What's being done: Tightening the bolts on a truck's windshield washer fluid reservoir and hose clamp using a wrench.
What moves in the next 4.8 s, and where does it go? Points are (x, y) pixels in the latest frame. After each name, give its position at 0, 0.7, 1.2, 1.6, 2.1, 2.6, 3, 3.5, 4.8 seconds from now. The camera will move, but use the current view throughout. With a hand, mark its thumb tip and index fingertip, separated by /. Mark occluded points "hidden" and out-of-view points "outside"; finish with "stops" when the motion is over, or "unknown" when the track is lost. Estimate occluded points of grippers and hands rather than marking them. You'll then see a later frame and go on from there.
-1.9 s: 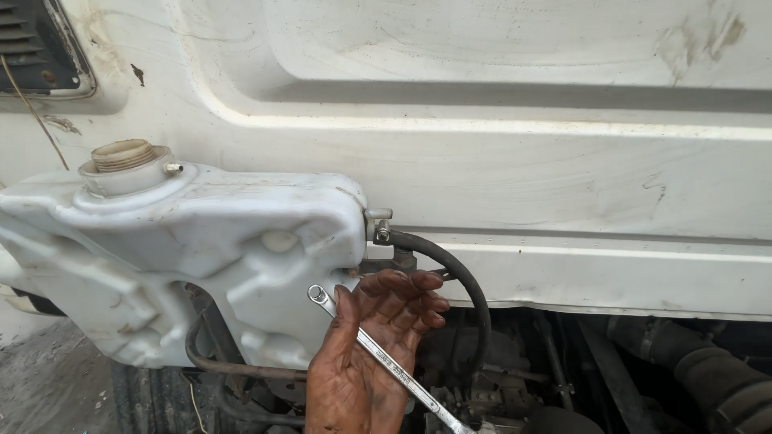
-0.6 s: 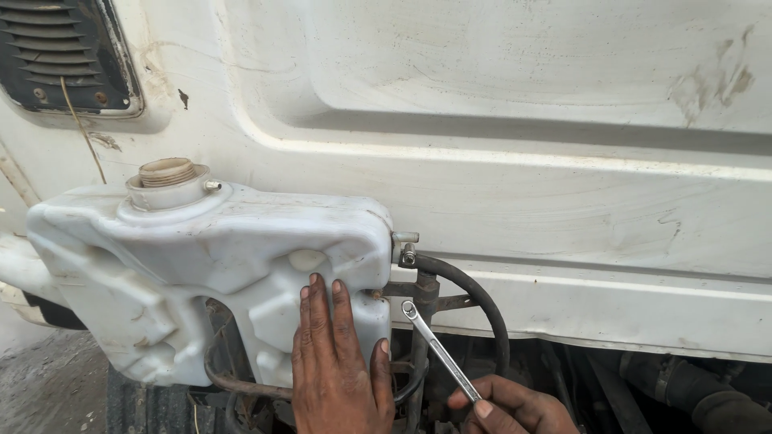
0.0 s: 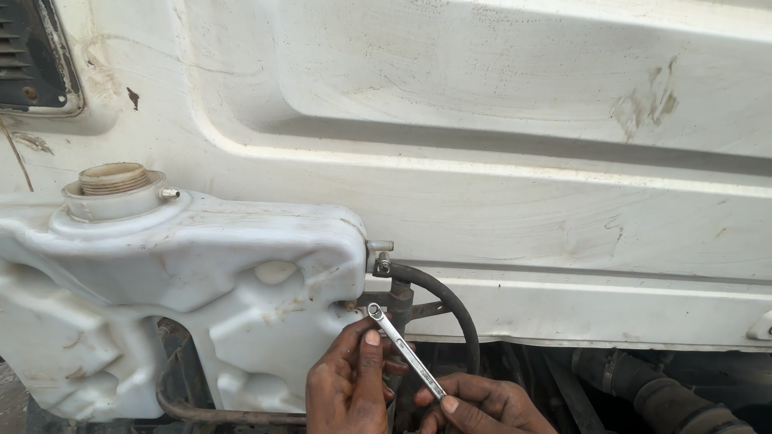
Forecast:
silver double-ended ring wrench: (420, 369) (421, 357) (447, 298) (486, 293) (494, 271) (485, 238) (472, 218) (416, 306) (402, 302)
left hand: (372, 327)/(383, 319) (409, 338)/(410, 337) (403, 322)/(395, 306) (363, 267)/(358, 245) (390, 307)/(386, 289) (390, 274)/(414, 281) (386, 279)/(408, 286) (378, 284)/(406, 295) (375, 283)/(389, 316)
right hand: (447, 393)/(421, 393) (425, 361)/(415, 366) (449, 307)/(444, 302) (440, 287)/(434, 275) (424, 278)/(422, 269) (410, 276)/(407, 267) (420, 275)/(412, 269) (397, 290)/(396, 282) (390, 288)/(391, 288)

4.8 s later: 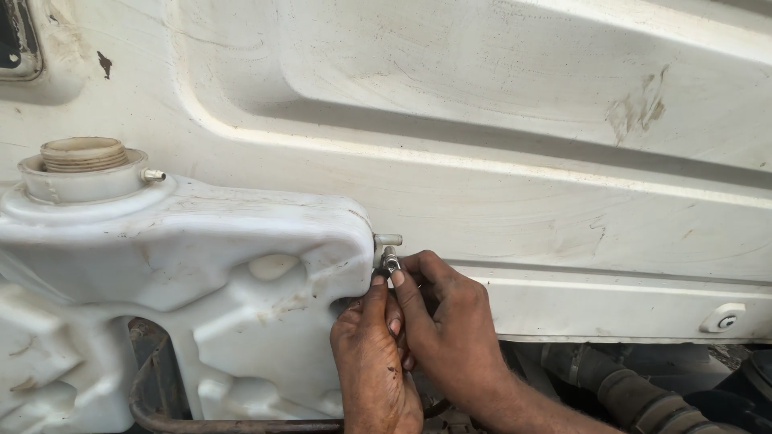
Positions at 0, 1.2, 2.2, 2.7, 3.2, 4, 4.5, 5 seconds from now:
silver double-ended ring wrench: (405, 301) (418, 163) (437, 164) (435, 306) (467, 191) (460, 305) (483, 216) (472, 180)
left hand: (373, 281)/(391, 316) (377, 283)/(392, 304) (374, 283)/(385, 306) (376, 290)/(397, 301) (372, 287)/(390, 300) (375, 294)/(399, 283) (377, 293)/(398, 280) (378, 292)/(397, 274)
right hand: (394, 286)/(392, 285) (414, 285)/(408, 257) (408, 270)/(407, 247) (400, 279)/(405, 283) (400, 267)/(404, 253) (398, 269)/(404, 278) (400, 270)/(416, 265) (402, 268)/(414, 253)

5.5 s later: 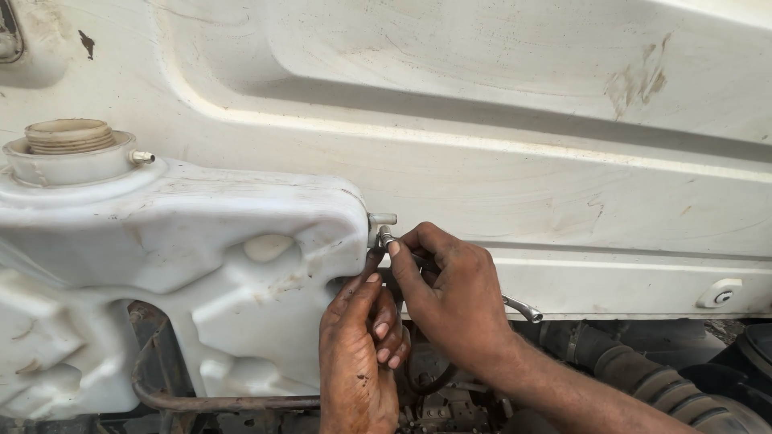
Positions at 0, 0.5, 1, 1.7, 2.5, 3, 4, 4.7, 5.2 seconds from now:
silver double-ended ring wrench: (461, 280) (479, 199) (496, 196) (465, 272) (452, 151) (487, 238) (473, 170) (470, 268) (464, 168)
right hand: (399, 252)/(406, 261) (398, 249)/(409, 244) (398, 242)/(414, 235) (400, 247)/(407, 253) (412, 241)/(420, 228) (403, 249)/(415, 253) (404, 244)/(414, 236) (401, 249)/(409, 254) (397, 239)/(404, 232)

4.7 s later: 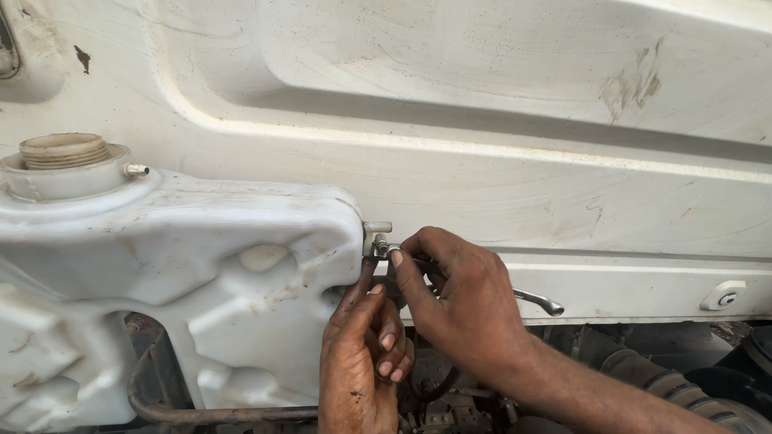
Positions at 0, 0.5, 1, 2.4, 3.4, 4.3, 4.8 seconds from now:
silver double-ended ring wrench: (470, 278) (461, 177) (471, 271) (475, 208) (468, 258) (482, 212) (465, 286)
right hand: (399, 261)/(408, 266) (396, 251)/(402, 243) (385, 263)/(396, 275) (386, 255)/(410, 264) (395, 261)/(406, 267) (389, 254)/(412, 264) (387, 259)/(393, 276)

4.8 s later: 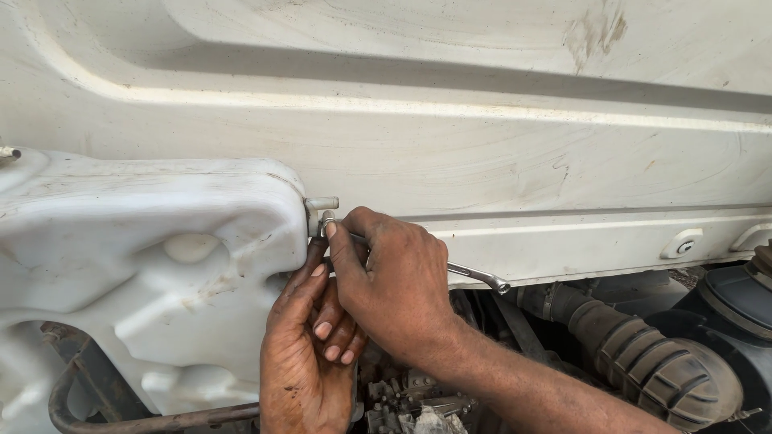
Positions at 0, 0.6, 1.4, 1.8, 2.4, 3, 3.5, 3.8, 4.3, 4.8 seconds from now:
silver double-ended ring wrench: (419, 257) (415, 257) (414, 190) (409, 159) (425, 218) (426, 236) (416, 166) (424, 199) (418, 236) (414, 239)
left hand: (315, 273)/(338, 244) (319, 272)/(336, 243) (344, 278)/(316, 253) (340, 275)/(319, 258) (331, 287)/(328, 250) (327, 282)/(327, 247) stops
right hand: (333, 234)/(343, 252) (329, 244)/(343, 259) (323, 243)/(342, 243) (334, 227)/(356, 235) (328, 239)/(348, 254) (336, 245)/(353, 254) (332, 231)/(354, 234) (328, 232)/(353, 244) (325, 233)/(341, 246) (327, 233)/(345, 249)

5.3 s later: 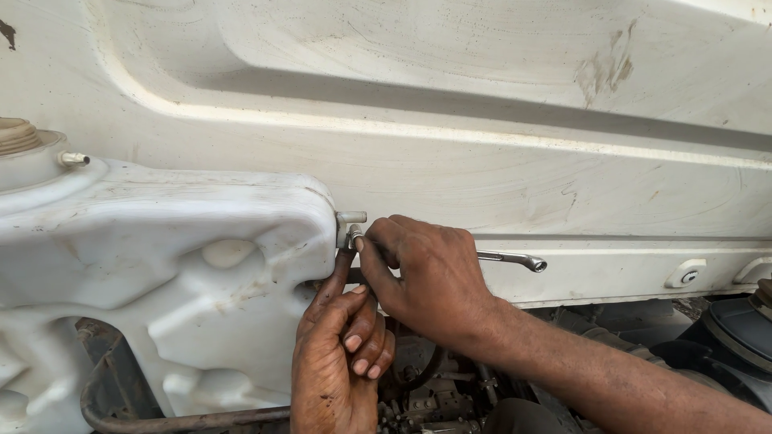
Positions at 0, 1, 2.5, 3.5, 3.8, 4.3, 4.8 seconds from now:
silver double-ended ring wrench: (450, 252) (450, 200) (448, 231) (449, 190) (450, 198) (449, 203) (451, 216)
right hand: (367, 247)/(384, 265) (366, 244)/(387, 250) (370, 242)/(385, 250) (356, 243)/(381, 244) (362, 245)/(387, 249) (363, 243)/(386, 258) (363, 243)/(382, 258)

